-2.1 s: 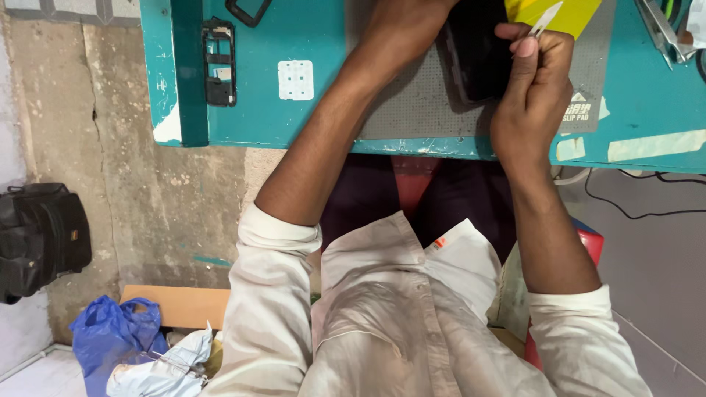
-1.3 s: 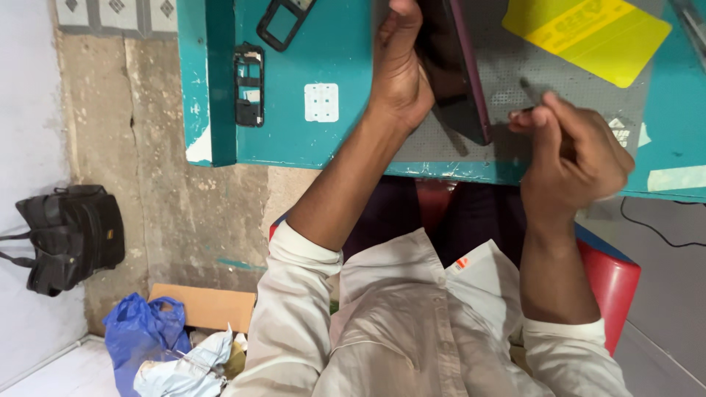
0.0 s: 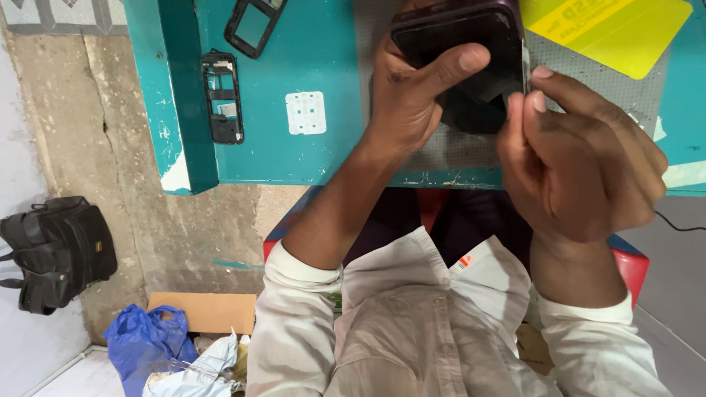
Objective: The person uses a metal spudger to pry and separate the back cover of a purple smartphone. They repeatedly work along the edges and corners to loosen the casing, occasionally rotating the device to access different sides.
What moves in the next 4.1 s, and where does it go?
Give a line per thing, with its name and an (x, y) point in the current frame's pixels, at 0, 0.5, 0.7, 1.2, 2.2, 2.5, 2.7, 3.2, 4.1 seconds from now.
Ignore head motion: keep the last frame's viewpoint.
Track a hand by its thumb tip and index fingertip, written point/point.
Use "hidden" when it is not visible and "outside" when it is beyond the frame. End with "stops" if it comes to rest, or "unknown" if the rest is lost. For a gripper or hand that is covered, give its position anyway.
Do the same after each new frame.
purple smartphone: (468, 61) (470, 65) (472, 66) (476, 80) (469, 90) (469, 92) (472, 107) (481, 132) (488, 133)
thin metal spudger blade: (526, 73) (526, 72) (528, 71) (541, 82) (536, 101) (539, 108) (547, 126) (560, 158) (564, 149)
left hand: (476, 58)/(472, 29) (490, 72)/(474, 31) (497, 77)/(488, 34) (502, 93)/(500, 54) (498, 114)/(498, 69) (496, 118)/(503, 70) (505, 133)/(515, 87) (508, 145)/(518, 110) (513, 138)/(529, 105)
right hand: (517, 80)/(529, 126) (520, 89)/(529, 129) (523, 90)/(532, 136) (540, 87)/(559, 108) (541, 112)/(550, 138) (538, 113)/(563, 141) (554, 137)/(568, 155) (556, 171)/(572, 176) (557, 168)/(572, 166)

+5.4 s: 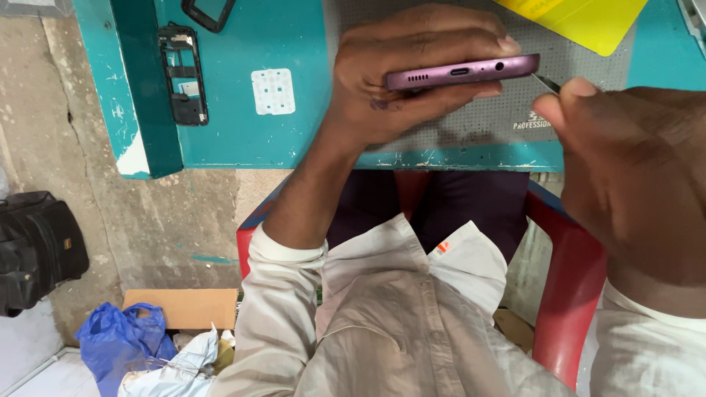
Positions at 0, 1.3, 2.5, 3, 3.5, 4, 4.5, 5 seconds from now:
purple smartphone: (462, 73) (467, 76) (444, 50) (439, 52) (437, 50) (438, 52) (431, 64) (439, 56)
thin metal spudger blade: (548, 84) (566, 91) (541, 73) (523, 65) (516, 69) (516, 70) (512, 76) (523, 73)
left hand: (488, 95)/(497, 42) (487, 91)/(494, 46) (478, 71)/(472, 17) (476, 75)/(469, 22) (476, 74)/(471, 20) (476, 77)/(473, 24) (475, 82)/(470, 32) (462, 81)/(468, 32)
right hand: (561, 133)/(565, 119) (579, 137)/(586, 134) (546, 111)/(556, 105) (533, 106)/(540, 96) (543, 115)/(540, 99) (530, 104)/(538, 95) (524, 99)/(530, 95) (539, 93)/(546, 94)

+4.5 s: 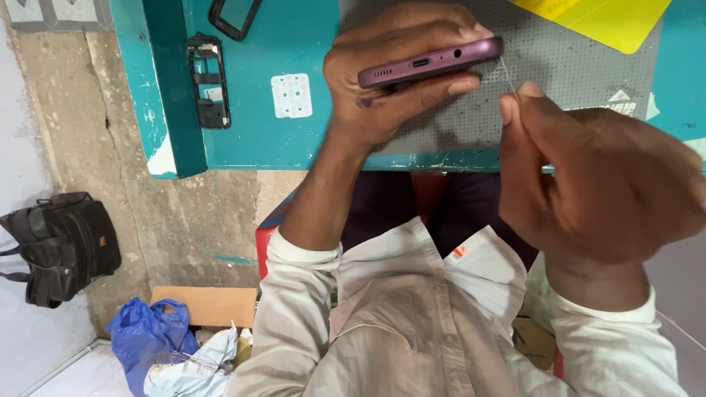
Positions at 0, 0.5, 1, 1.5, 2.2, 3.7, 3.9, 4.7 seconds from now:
purple smartphone: (431, 66) (439, 59) (440, 62) (446, 69) (452, 71) (373, 51) (376, 49) (446, 49)
thin metal spudger blade: (509, 77) (521, 74) (508, 79) (523, 83) (529, 86) hidden hidden hidden
left hand: (475, 84)/(469, 35) (461, 82)/(467, 34) (465, 78)/(466, 34) (489, 89)/(480, 46) (485, 98)/(482, 57) (300, 1)/outside (302, 6)/(359, 7) outside
right hand: (521, 100)/(527, 95) (537, 94)/(544, 95) (516, 103)/(521, 101) (534, 104)/(538, 105) (544, 107)/(548, 113) outside outside outside

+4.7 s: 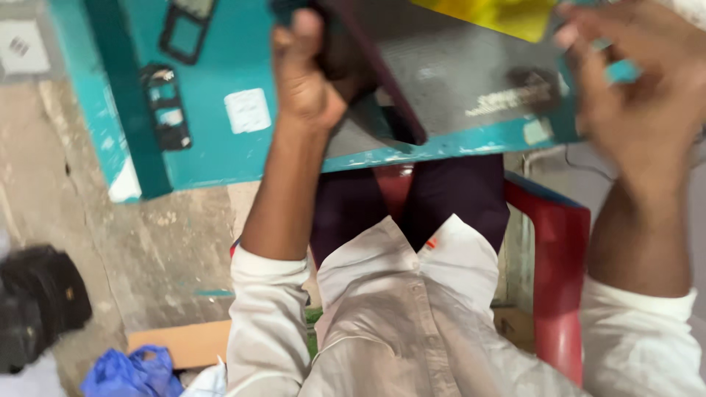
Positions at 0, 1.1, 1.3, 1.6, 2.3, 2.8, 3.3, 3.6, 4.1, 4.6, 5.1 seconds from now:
purple smartphone: (364, 64) (384, 216) (391, 234) (384, 158) (325, 16) (327, 5) (339, 13) (338, 19) (352, 44) (357, 43) (308, 34)
left hand: (305, 26)/(333, 17) (412, 222)/(396, 196) (419, 241)/(405, 215) (412, 133)/(396, 100) outside outside/(311, 14) outside/(327, 21) (376, 12)/(337, 21) (383, 20)/(338, 43) (345, 6)/(351, 17) outside
right hand: (594, 43)/(591, 31) (437, 208)/(448, 190) (443, 216)/(446, 203) (438, 122)/(434, 104) outside outside outside (377, 6)/outside (420, 31)/(431, 26) (375, 33)/(390, 28) outside

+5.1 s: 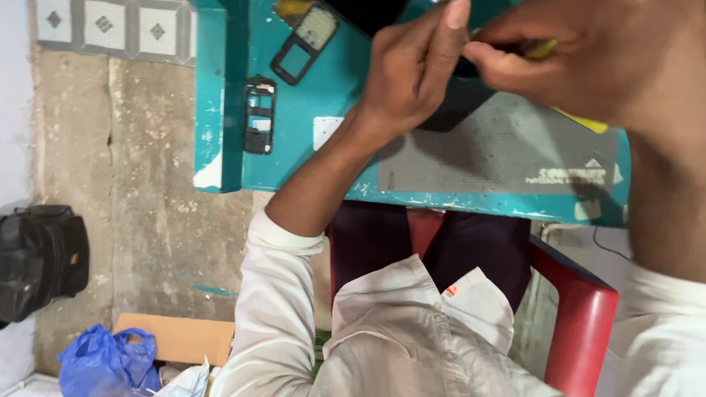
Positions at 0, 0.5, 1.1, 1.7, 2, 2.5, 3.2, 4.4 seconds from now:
purple smartphone: (461, 88) (468, 72) (525, 43) (551, 42) (550, 44) (550, 42) (557, 40) (428, 31)
left hand: (459, 26)/(467, 36) (441, 14)/(464, 35) (483, 53)/(492, 25) (498, 81)/(514, 45) (492, 77)/(509, 45) (490, 68)/(505, 34) (492, 63)/(508, 40) outside
right hand: (479, 49)/(498, 39) (501, 74)/(511, 45) outside outside/(612, 25) outside/(608, 22) outside outside (475, 87)/(480, 41)

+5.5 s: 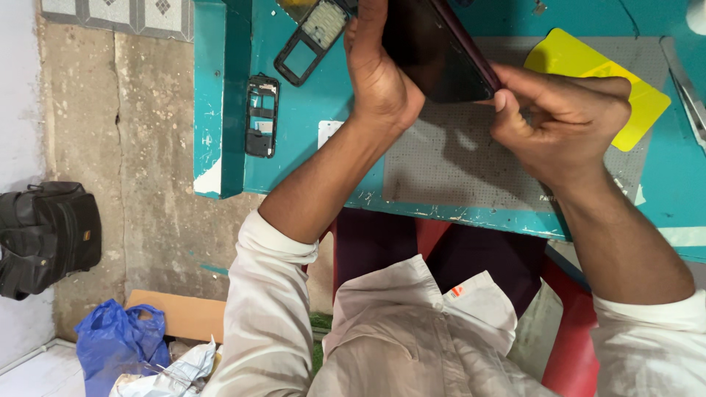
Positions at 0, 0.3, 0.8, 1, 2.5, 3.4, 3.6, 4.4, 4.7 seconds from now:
purple smartphone: (436, 42) (438, 43) (443, 40) (485, 30) (558, 108) (518, 128) (517, 127) (515, 144) (509, 152)
left hand: (373, 8)/(415, 14) (373, 4)/(427, 7) (371, 6)/outside (407, 11)/(426, 5) (505, 105)/(523, 65) (463, 121)/(476, 93) (469, 116)/(478, 87) (458, 138)/(471, 113) (455, 157)/(465, 130)
right hand: (493, 82)/(497, 58) (490, 81)/(493, 60) (488, 95)/(494, 68) (561, 54)/(585, 84) (556, 105)/(609, 7) (485, 126)/(543, 45) (488, 114)/(548, 40) (469, 148)/(534, 63) (463, 162)/(520, 72)

